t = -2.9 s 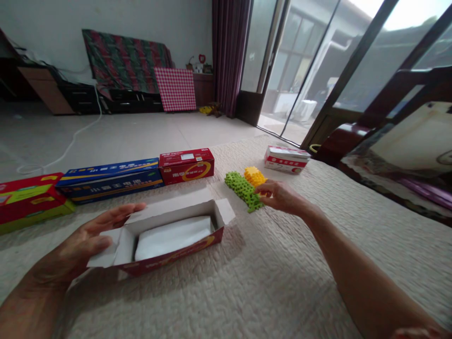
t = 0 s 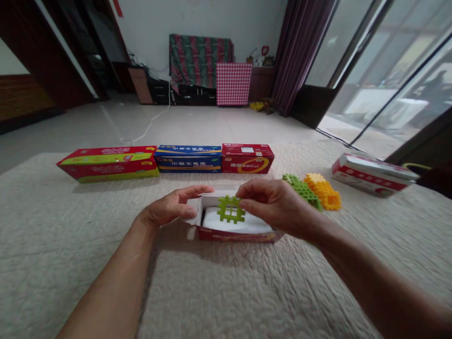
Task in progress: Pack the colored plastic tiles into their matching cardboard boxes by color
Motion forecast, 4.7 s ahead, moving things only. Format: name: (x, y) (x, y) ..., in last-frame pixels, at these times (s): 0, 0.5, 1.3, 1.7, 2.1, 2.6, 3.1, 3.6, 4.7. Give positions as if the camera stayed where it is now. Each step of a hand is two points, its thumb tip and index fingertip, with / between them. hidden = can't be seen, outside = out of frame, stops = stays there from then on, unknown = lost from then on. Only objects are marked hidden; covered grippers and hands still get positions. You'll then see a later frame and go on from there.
green four-pane window tile: (231, 210) (219, 217) (222, 216) stops
green square frame tile: hidden hidden hidden hidden hidden hidden (309, 205) (305, 190) (253, 211)
right hand: (242, 202)/(237, 204) (230, 207)/(226, 214) (236, 215)/(242, 229) (236, 216)/(243, 231) (235, 219)/(243, 233) (310, 189)/(299, 189) (317, 201)/(310, 196) (311, 183)/(305, 181) (259, 200)/(258, 202)

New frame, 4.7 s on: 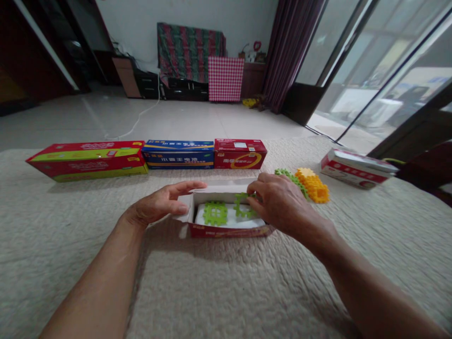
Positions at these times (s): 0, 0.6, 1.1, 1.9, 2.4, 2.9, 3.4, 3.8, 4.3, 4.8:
green square frame tile: hidden hidden hidden hidden hidden hidden (297, 192) (290, 184) (216, 212) (215, 214)
right hand: (252, 196)/(251, 198) (256, 205)/(254, 208) (252, 206)/(254, 211) (257, 218)/(256, 226) (263, 209)/(263, 219) (314, 186)/(305, 185) (305, 189)/(300, 187) (295, 179)/(294, 181) (222, 200)/(221, 202) (265, 175)/(264, 179)

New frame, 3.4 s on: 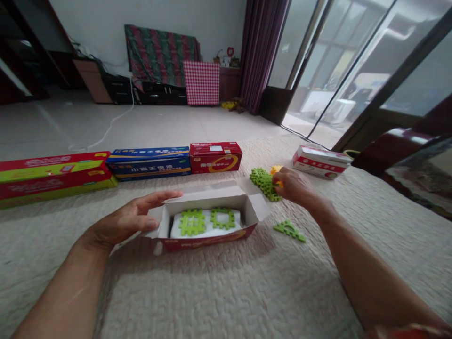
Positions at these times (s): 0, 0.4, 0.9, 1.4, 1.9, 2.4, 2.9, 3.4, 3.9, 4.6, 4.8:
green square frame tile: (273, 189) (262, 183) (192, 221) stops
green square frame tile: hidden hidden hidden hidden (268, 184) (267, 180) (225, 216) (224, 217) (221, 220) (225, 217) (225, 217)
right hand: (279, 185)/(274, 184) (266, 178)/(265, 180) (195, 207)/(196, 209) (236, 177)/(237, 181) (276, 183)/(270, 180) (274, 175)/(271, 173) (233, 207)/(231, 213) (235, 207)/(233, 212) (234, 218)/(236, 230) (244, 201)/(244, 208) (274, 175)/(271, 178)

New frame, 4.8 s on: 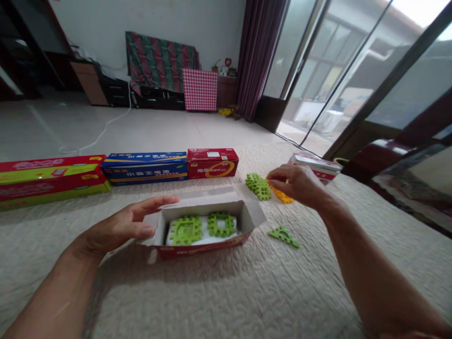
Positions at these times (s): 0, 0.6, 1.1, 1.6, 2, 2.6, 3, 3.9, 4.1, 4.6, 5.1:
green four-pane window tile: hidden (263, 193) (264, 200) (264, 201) (267, 207) (270, 210) (271, 207) (190, 222) (187, 228) stops
right hand: (270, 182)/(267, 185) (268, 199)/(262, 187) (268, 210)/(268, 206) (271, 208)/(260, 198) (265, 213)/(271, 207) (280, 217)/(258, 207) (275, 216)/(263, 206) (178, 239)/(187, 220) (190, 229)/(193, 207) (269, 178)/(262, 175) (265, 188)/(258, 182)

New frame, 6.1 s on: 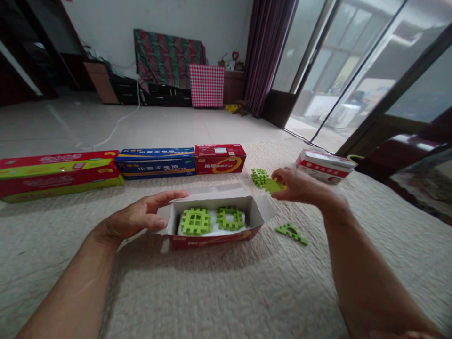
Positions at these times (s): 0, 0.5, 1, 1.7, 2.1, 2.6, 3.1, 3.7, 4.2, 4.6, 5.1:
green solid square tile: (272, 186) (232, 214) (232, 218) stops
green four-pane window tile: (259, 176) (259, 176) (259, 176) (259, 176) (258, 180) (271, 195) (276, 200) (280, 182) (198, 215) stops
right hand: (272, 195)/(269, 184) (240, 226)/(229, 207) (260, 186)/(258, 180) (265, 187)/(250, 165) (264, 190)/(248, 174) (273, 205)/(263, 195) (276, 212)/(266, 195) (274, 194)/(272, 177) (196, 228)/(191, 207) (239, 189)/(233, 175) (279, 212)/(269, 197)

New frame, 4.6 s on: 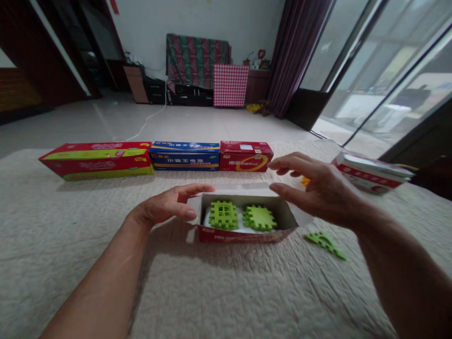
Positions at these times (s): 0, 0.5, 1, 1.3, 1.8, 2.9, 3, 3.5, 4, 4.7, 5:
green four-pane window tile: (307, 206) (305, 205) (315, 189) (281, 203) (264, 216) (264, 216) (264, 216) (264, 216) hidden hidden hidden
green square frame tile: hidden hidden (314, 207) (314, 207) (314, 207) (304, 199) (309, 192) (269, 206) (261, 214) stops
green square frame tile: hidden hidden hidden hidden hidden hidden (308, 209) (308, 209) (308, 209) (305, 207) (308, 182)
right hand: (273, 187)/(265, 172) (310, 218)/(297, 201) (316, 200)/(310, 187) (291, 218)/(282, 196) (295, 209)/(285, 188) (306, 208)/(297, 195) (311, 200)/(304, 186) (277, 220)/(267, 201) (311, 201)/(298, 189) (301, 215)/(292, 201) (304, 192)/(301, 175)

